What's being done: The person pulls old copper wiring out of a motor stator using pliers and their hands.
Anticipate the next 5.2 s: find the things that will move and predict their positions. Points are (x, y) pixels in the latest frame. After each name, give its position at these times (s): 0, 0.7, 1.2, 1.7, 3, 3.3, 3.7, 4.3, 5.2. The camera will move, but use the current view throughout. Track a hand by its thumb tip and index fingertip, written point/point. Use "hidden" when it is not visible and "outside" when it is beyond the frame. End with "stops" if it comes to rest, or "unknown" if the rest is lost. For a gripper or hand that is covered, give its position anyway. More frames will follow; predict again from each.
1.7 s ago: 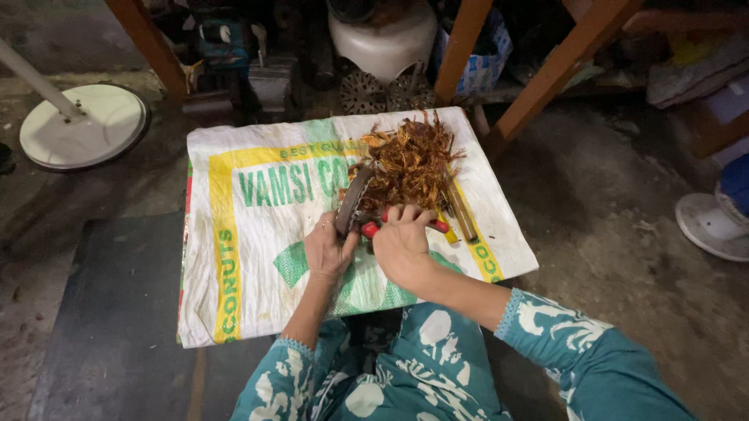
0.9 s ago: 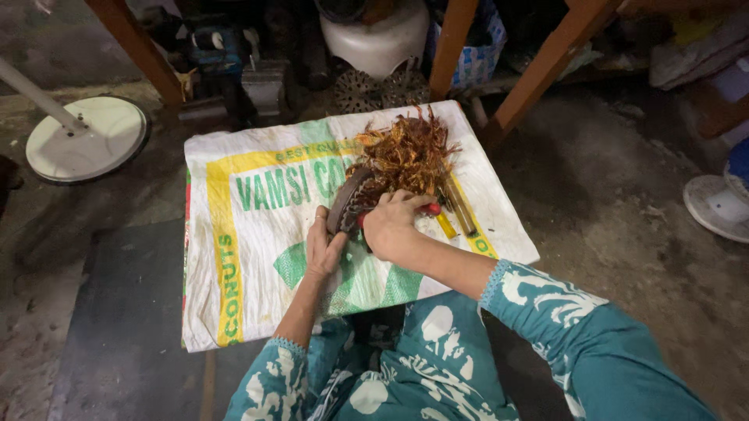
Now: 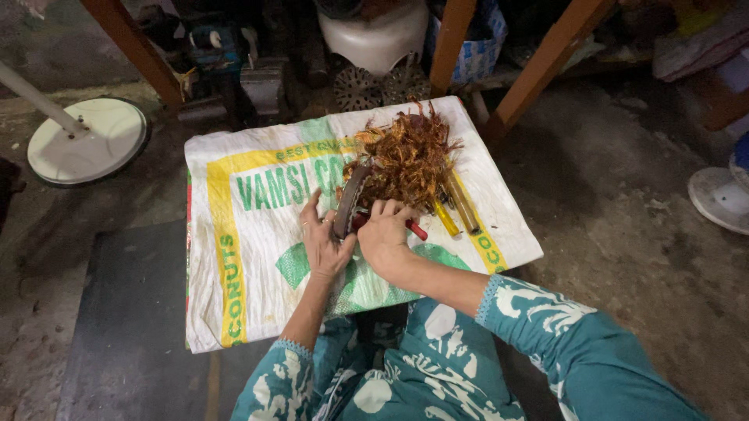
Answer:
motor stator with copper windings: (352, 200) (347, 200) (366, 188) (343, 202) (337, 187) (338, 188) (334, 193) (335, 199) (337, 199)
red-handled pliers: (382, 222) (368, 224) (373, 228) (376, 227) (417, 214) (418, 210) (442, 198) (422, 212) (368, 228)
left hand: (354, 233)/(339, 205) (355, 215)/(330, 217) (380, 170)/(360, 169) (357, 160)/(346, 161) (349, 151)/(331, 155) (350, 152)/(334, 158) (348, 156)/(327, 163) stops
right hand: (375, 233)/(388, 224) (382, 242)/(385, 234) (382, 233)/(386, 233) (392, 239)/(389, 235) (418, 240)/(413, 232) (418, 235)/(403, 218) (441, 221)/(433, 204) (433, 236)/(440, 234) (376, 251)/(380, 237)

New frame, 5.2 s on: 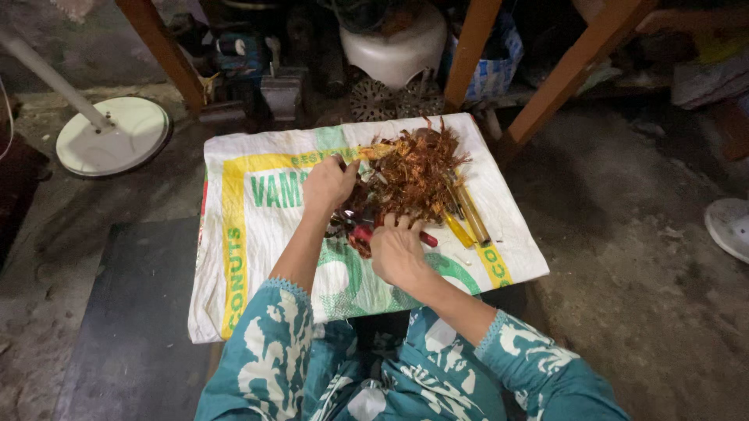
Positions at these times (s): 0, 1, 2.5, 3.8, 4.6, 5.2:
red-handled pliers: (377, 230) (368, 231) (376, 236) (370, 225) (373, 241) (392, 242)
left hand: (357, 161)/(339, 162) (360, 163)/(341, 165) (369, 174)/(350, 171) (370, 178)/(349, 179) (374, 177)/(352, 175) (365, 170)/(346, 173)
right hand: (383, 254)/(388, 240) (370, 242)/(379, 232) (397, 252)/(400, 250) (375, 248)/(373, 229) (392, 260)/(393, 252) (394, 261)/(391, 256)

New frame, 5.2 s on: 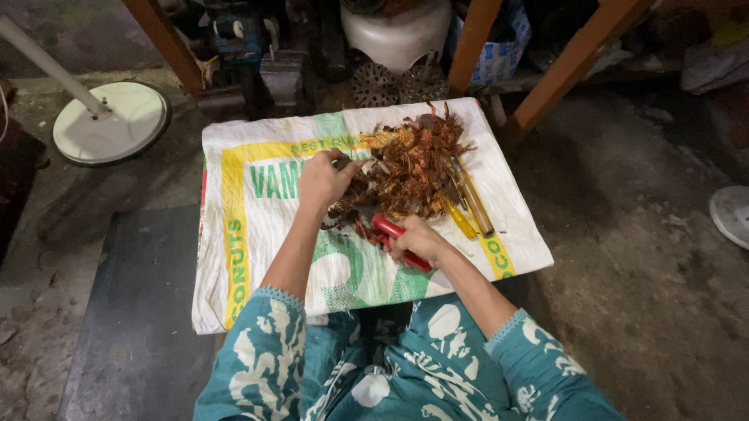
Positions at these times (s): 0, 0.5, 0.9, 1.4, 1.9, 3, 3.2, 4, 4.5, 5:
motor stator with copper windings: (348, 195) (352, 192) (353, 188) (355, 185) (358, 185) (360, 186) (361, 187) (362, 183) (364, 188) (362, 192)
left hand: (365, 162)/(346, 164) (370, 161)/(347, 159) (369, 158)/(347, 159) (369, 153)/(347, 154) (372, 152)/(348, 149) (376, 154)/(353, 156) stops
right hand: (395, 255)/(392, 250) (405, 243)/(401, 244) (411, 235)/(400, 239) (417, 229)/(403, 235) (414, 222)/(404, 233) (412, 224)/(400, 235) (411, 225)/(402, 235) (413, 217)/(406, 237) (410, 245)/(408, 246) (404, 265)/(407, 260)

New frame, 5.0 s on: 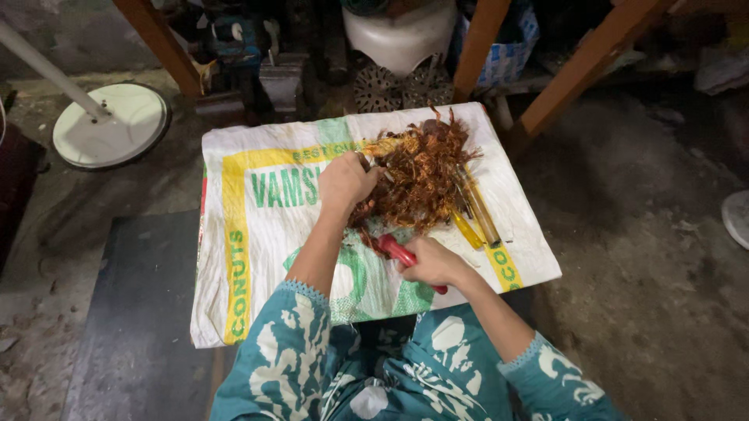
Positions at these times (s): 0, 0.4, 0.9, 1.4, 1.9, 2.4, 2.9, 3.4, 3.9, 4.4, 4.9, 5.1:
motor stator with copper windings: (365, 200) (364, 201) (365, 201) (364, 200) (362, 199) (361, 200) (348, 201) (355, 201) (363, 202) stops
red-handled pliers: (400, 254) (408, 240) (394, 229) (386, 217) (385, 211) (385, 218) (392, 235) (407, 239) (404, 236) (399, 216) (390, 213) (390, 214)
left hand: (383, 168)/(356, 168) (381, 169)/(357, 169) (382, 171)/(357, 172) (379, 172)/(357, 172) (378, 170)/(357, 171) (379, 172)/(357, 174) (362, 164)/(348, 167) (363, 162)/(348, 165) (380, 169)/(359, 169) stops
right hand: (406, 275)/(410, 269) (432, 263)/(432, 256) (413, 251)/(410, 240) (402, 234)/(397, 226) (392, 224)/(387, 213) (385, 223)/(390, 221) (410, 249)/(409, 248) (410, 258)/(406, 252) (424, 253)/(429, 248) (398, 234)/(406, 229) (385, 235)/(395, 228) (384, 233)/(394, 226)

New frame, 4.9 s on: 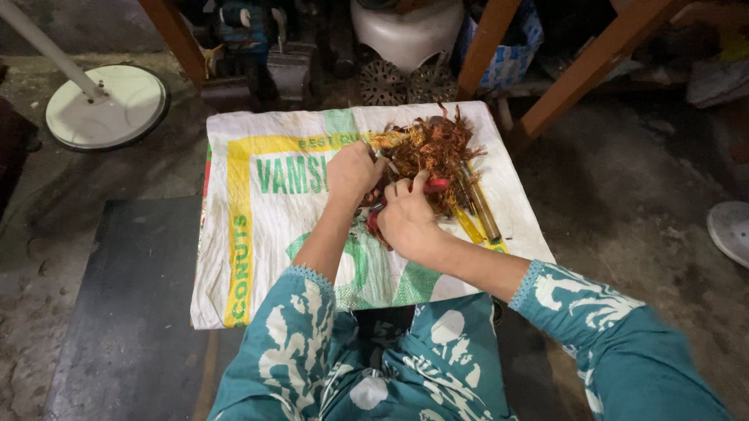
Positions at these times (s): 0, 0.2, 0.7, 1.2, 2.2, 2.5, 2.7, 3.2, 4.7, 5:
red-handled pliers: (397, 202) (397, 203) (395, 201) (397, 218) (400, 228) (399, 224) (402, 219) (400, 209) (390, 222) (393, 226)
right hand: (392, 223)/(400, 218) (390, 222)/(400, 215) (382, 222)/(387, 211) (401, 223)/(401, 221) (406, 250)/(401, 244) (419, 248)/(423, 238) (417, 244)/(416, 232) (392, 225)/(402, 216) (395, 232)/(400, 227) (407, 241)/(406, 238)

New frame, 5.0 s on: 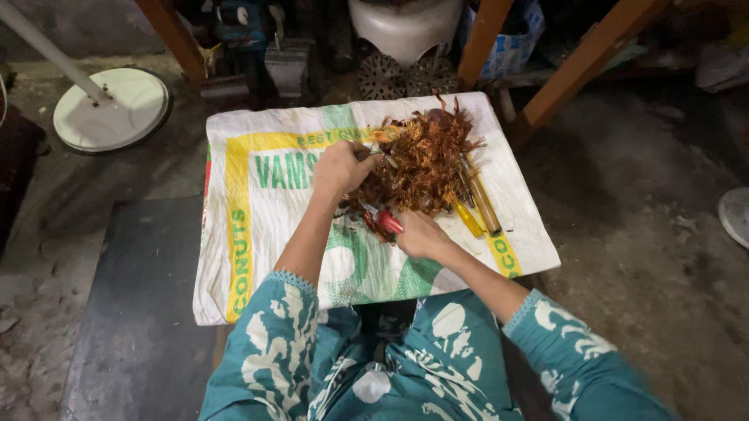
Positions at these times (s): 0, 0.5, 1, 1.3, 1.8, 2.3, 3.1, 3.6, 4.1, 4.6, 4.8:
red-handled pliers: (389, 222) (396, 226) (398, 214) (396, 209) (392, 211) (389, 214) (386, 212) (387, 219) (383, 223) (400, 233) (401, 235)
right hand: (404, 238)/(403, 234) (403, 250)/(400, 243) (404, 233)/(408, 223) (396, 224)/(404, 216) (384, 225)/(396, 213) (383, 231)/(392, 220) (382, 225)/(385, 209) (375, 229)/(390, 220) (398, 236)/(400, 230) (409, 248)/(406, 249) (408, 244)/(400, 245)

